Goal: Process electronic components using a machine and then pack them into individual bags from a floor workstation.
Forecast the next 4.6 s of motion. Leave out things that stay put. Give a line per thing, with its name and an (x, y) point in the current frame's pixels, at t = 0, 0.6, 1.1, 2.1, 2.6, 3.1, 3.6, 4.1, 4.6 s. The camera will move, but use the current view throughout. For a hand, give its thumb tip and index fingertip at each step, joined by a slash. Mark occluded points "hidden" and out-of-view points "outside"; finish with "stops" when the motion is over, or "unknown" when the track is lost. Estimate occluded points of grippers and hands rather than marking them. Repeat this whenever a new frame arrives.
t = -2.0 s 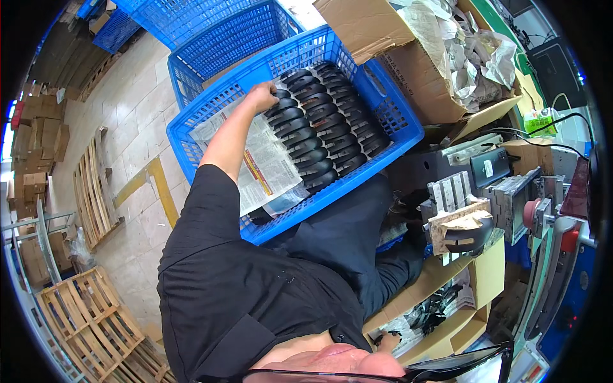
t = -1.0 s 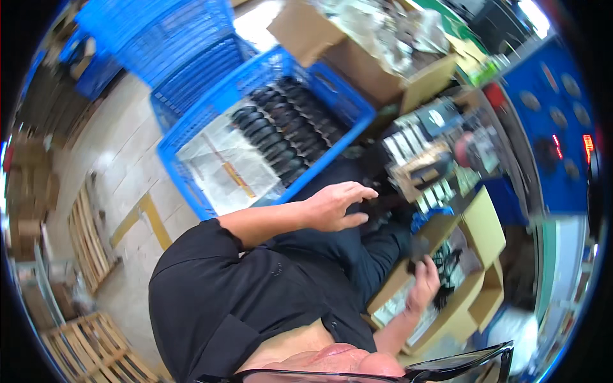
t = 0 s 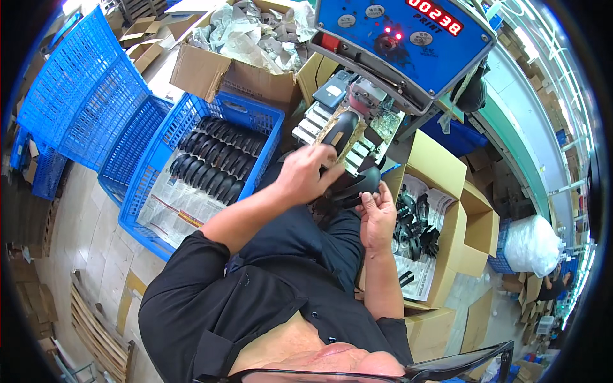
black plastic mouse shell: (340, 131) (302, 121) (187, 163) (175, 154) (171, 161) stops
black plastic mouse shell: (362, 184) (344, 130) (339, 136) (339, 136) (339, 136) (339, 136) (339, 136) (345, 125) (268, 136)
black plastic mouse shell: hidden hidden hidden hidden hidden (402, 230) (332, 198) (365, 165) (339, 129)
left hand: (341, 169)/(333, 155) (307, 136)/(291, 130) (194, 171)/(187, 170) (173, 161)/(173, 159) (173, 175)/(172, 170) (263, 187)/(261, 172) (322, 210)/(322, 208) (353, 137)/(339, 118) (273, 147)/(257, 146)
right hand: (365, 192)/(374, 178) (351, 132)/(363, 123) (400, 194)/(410, 187) (403, 280)/(406, 282) (413, 273)/(412, 275) (412, 230)/(409, 222) (346, 199)/(357, 184) (368, 170)/(377, 154) (346, 131)/(363, 120)

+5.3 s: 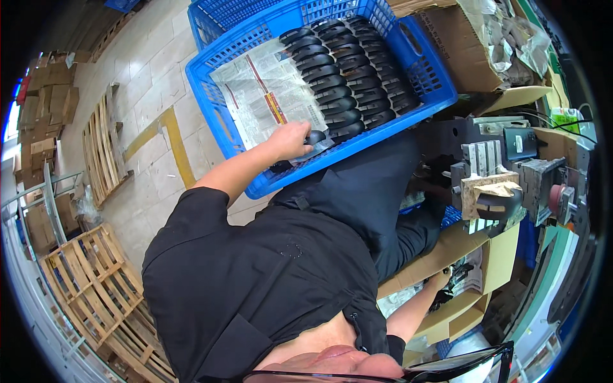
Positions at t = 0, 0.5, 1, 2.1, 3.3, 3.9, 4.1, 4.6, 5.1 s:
black plastic mouse shell: (313, 138) (322, 141) (322, 138) hidden (317, 150) stops
black plastic mouse shell: (498, 204) (498, 204) (498, 204) (505, 196) (305, 128) (318, 130) (320, 130) (317, 132) (313, 134)
black plastic mouse shell: hidden hidden (447, 296) (474, 250) (498, 201) stops
black plastic mouse shell: hidden hidden hidden hidden hidden hidden hidden (437, 284) (440, 242)
left hand: (309, 149)/(305, 135) (319, 148)/(316, 139) (319, 132)/(319, 128) (500, 220)/(502, 196) (304, 138)/(297, 128) (313, 140)/(309, 128) (318, 136)/(311, 128) (394, 178)/(396, 169) (425, 246)/(423, 240)
right hand: (439, 261)/(446, 266) (446, 280)/(450, 279) (461, 302)/(465, 291) (471, 257)/(477, 251) (432, 274)/(443, 277) (429, 282)/(437, 281) (429, 293)/(434, 293) (436, 293)/(443, 290) (442, 258)/(456, 242)

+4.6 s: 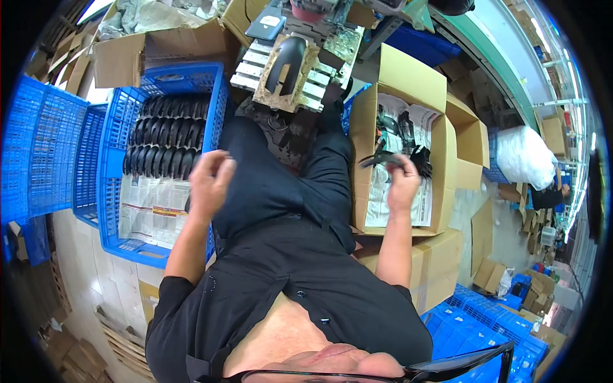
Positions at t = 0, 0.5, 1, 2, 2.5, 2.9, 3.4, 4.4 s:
black plastic mouse shell: (285, 65) (285, 65) (289, 61) (171, 185) (186, 190) (183, 190) (179, 197) (179, 197)
black plastic mouse shell: (382, 159) (304, 145) (339, 115) (289, 68) stops
black plastic mouse shell: hidden hidden hidden hidden hidden hidden (395, 141) (304, 159)
left hand: (230, 162)/(227, 156) (297, 163)/(293, 161) (304, 73)/(282, 53) (176, 193)/(167, 191) (190, 200)/(182, 197) (183, 195)/(178, 196) (243, 165)/(237, 155) (281, 116)/(271, 99)
right hand: (394, 164)/(393, 156) (319, 150)/(319, 126) (343, 125)/(354, 104) (387, 131)/(397, 124) (376, 150)/(386, 150) (390, 151)/(394, 149) (413, 153)/(409, 144) (313, 169)/(317, 154)

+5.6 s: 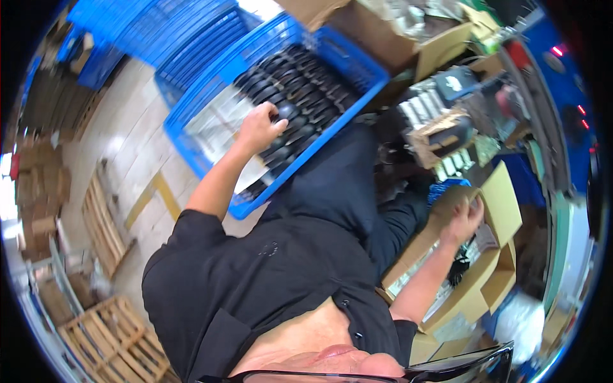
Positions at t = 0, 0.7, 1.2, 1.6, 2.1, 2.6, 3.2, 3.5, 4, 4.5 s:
black plastic mouse shell: (284, 112) (268, 133) (263, 137) stops
black plastic mouse shell: (448, 135) (448, 135) (448, 135) (448, 135) (448, 135) (456, 131) (385, 97) (307, 104) (257, 125) (260, 125)
black plastic mouse shell: hidden hidden (466, 243) (449, 221) (431, 216) (431, 220) (457, 130) (447, 133) stops
left hand: (285, 122)/(274, 114) (268, 142)/(263, 134) (332, 156)/(329, 153) (380, 199)/(382, 194) (413, 150)/(414, 140) (454, 149)/(452, 124) (383, 114)/(371, 96) (308, 114)/(296, 105) (254, 134)/(250, 126) (257, 135)/(254, 127)
right hand: (464, 199)/(476, 197) (433, 237)/(438, 234) (464, 248)/(468, 251) (448, 228)/(452, 220) (430, 224)/(435, 215) (433, 228)/(438, 219) (453, 133)/(469, 128) (459, 165)/(473, 160) (436, 251)/(446, 250) (445, 250)/(456, 251)

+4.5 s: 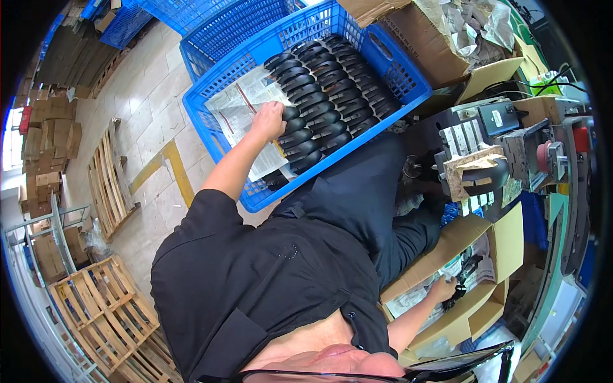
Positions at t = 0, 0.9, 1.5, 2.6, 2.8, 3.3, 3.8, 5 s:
black plastic mouse shell: (485, 176) (485, 176) (485, 176) (463, 138) (397, 108) (282, 100) (279, 104) hidden
black plastic mouse shell: hidden (452, 297) (429, 239) (492, 178) (487, 177) stops
left hand: (283, 122)/(282, 113) (349, 138)/(347, 134) (422, 234)/(428, 225) (459, 152)/(450, 129) (392, 125)/(380, 107) (280, 110)/(274, 100) (273, 111)/(272, 101) (353, 138)/(351, 135)
right hand: (444, 275)/(454, 278) (453, 294)/(455, 296) (425, 250)/(439, 236) (490, 177)/(496, 180) (485, 185)/(489, 183) (445, 260)/(455, 263) (450, 273)/(460, 277) (449, 294)/(458, 299)

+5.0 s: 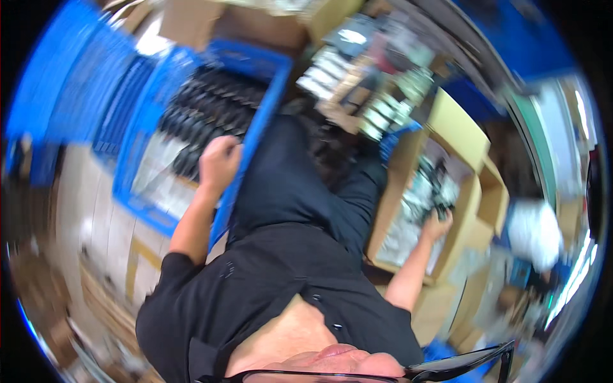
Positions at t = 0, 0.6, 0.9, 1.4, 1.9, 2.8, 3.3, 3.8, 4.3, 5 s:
black plastic mouse shell: (362, 93) (362, 93) (362, 93) (336, 68) (195, 119) (173, 154) (165, 162) stops
black plastic mouse shell: (442, 211) (365, 177) (385, 154) (371, 91) (355, 90) stops
black plastic mouse shell: hidden hidden hidden hidden hidden hidden hidden hidden (418, 188) (372, 136)
left hand: (238, 147)/(236, 145) (343, 196)/(342, 189) (364, 136)/(352, 118) (344, 87)/(319, 79) (202, 128)/(190, 124) (175, 161)/(170, 156) (236, 164)/(232, 161) (295, 196)/(290, 193) (333, 197)/(338, 168) (361, 157)/(360, 148)
right hand: (435, 211)/(448, 208) (366, 192)/(377, 164) (384, 165)/(399, 145) (375, 93)/(389, 79) (425, 148)/(438, 142) (419, 178)/(439, 171) (426, 180)/(440, 174) (432, 187)/(438, 186) (427, 195)/(428, 186) (377, 158)/(395, 134)

